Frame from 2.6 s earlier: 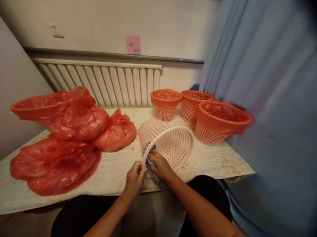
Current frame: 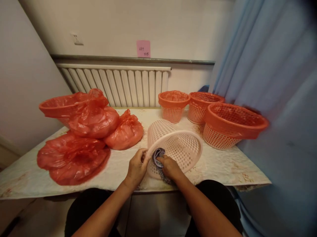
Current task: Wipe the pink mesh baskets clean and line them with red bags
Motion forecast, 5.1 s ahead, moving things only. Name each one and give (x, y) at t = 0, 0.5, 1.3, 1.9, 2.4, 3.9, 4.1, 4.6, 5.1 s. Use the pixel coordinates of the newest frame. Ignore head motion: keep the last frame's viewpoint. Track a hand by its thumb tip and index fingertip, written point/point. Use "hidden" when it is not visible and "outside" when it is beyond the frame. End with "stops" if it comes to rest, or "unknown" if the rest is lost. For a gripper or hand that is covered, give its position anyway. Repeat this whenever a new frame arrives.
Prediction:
pale pink mesh basket: (173, 147) (173, 146) (171, 146) (175, 148) (175, 148) (168, 151) (168, 151) (159, 151) (149, 158)
gray cleaning cloth: (160, 163) (157, 168) (156, 171) (158, 170) (161, 166) (191, 139) (195, 146) (185, 152) (157, 138)
left hand: (149, 156)/(148, 153) (149, 168)/(148, 169) (148, 168)/(147, 169) (150, 170)/(150, 170) (147, 156)/(147, 157) (145, 165)/(145, 168) (144, 167)/(143, 170) (135, 168)/(134, 168) (133, 151)/(140, 143)
right hand: (165, 166)/(156, 159) (159, 167)/(153, 161) (157, 168)/(153, 164) (159, 165)/(155, 161) (165, 168)/(158, 162) (191, 142)/(193, 139) (196, 148)/(200, 143) (186, 153)/(190, 148) (161, 147)/(157, 142)

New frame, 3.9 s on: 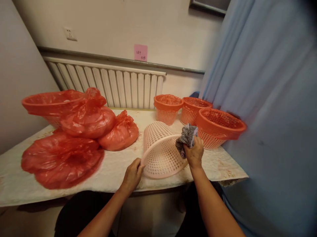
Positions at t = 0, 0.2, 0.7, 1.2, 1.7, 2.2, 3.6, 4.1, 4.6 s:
pale pink mesh basket: (163, 151) (164, 152) (155, 152) (146, 158) (146, 156) (151, 141) (158, 134) stops
gray cleaning cloth: (186, 140) (189, 146) (180, 152) (157, 137) (173, 161) (193, 156) (185, 158) stops
empty red plastic bag: hidden hidden hidden hidden hidden hidden (14, 167) (27, 159) (24, 155)
left hand: (143, 164)/(143, 167) (142, 166)/(141, 170) (133, 168)/(131, 168) (133, 150)/(140, 142) (125, 155)/(132, 146) (130, 147)/(129, 138) outside (33, 156)/(13, 163) (24, 155)/(23, 157)
right hand: (186, 142)/(188, 139) (190, 147)/(193, 143) (181, 153)/(185, 148) (161, 146)/(157, 141) (174, 160)/(178, 156) (192, 152)/(195, 148) (157, 136)/(159, 132) (121, 182)/(115, 184) (125, 181)/(118, 182)

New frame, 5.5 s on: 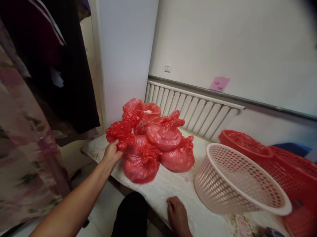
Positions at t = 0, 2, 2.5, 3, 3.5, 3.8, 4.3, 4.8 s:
pale pink mesh basket: (237, 182) (237, 182) (237, 182) (237, 182) (232, 188) (231, 199) (235, 204) (235, 204)
empty red plastic bag: (124, 128) (232, 193) (289, 180) (306, 184) (263, 186) (249, 200) (240, 197) (235, 185)
left hand: (121, 139)/(121, 136) (169, 180)/(171, 176) (201, 156)/(203, 151) (246, 165)/(245, 164) (240, 192)/(237, 199) (243, 216)/(238, 219) (232, 173)/(224, 168) (217, 153)/(212, 153)

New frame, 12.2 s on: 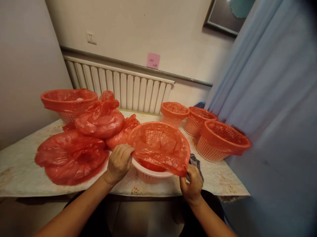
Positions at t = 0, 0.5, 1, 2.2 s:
left hand: (130, 152)/(135, 150) (126, 157)/(132, 155) (128, 155)/(132, 157) unknown
right hand: (183, 172)/(182, 169) (178, 176)/(174, 172) (176, 173)/(173, 173) (162, 170)/(166, 169)

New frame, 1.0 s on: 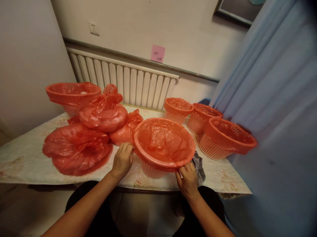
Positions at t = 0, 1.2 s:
right hand: (179, 169)/(176, 169) (165, 166)/(169, 165)

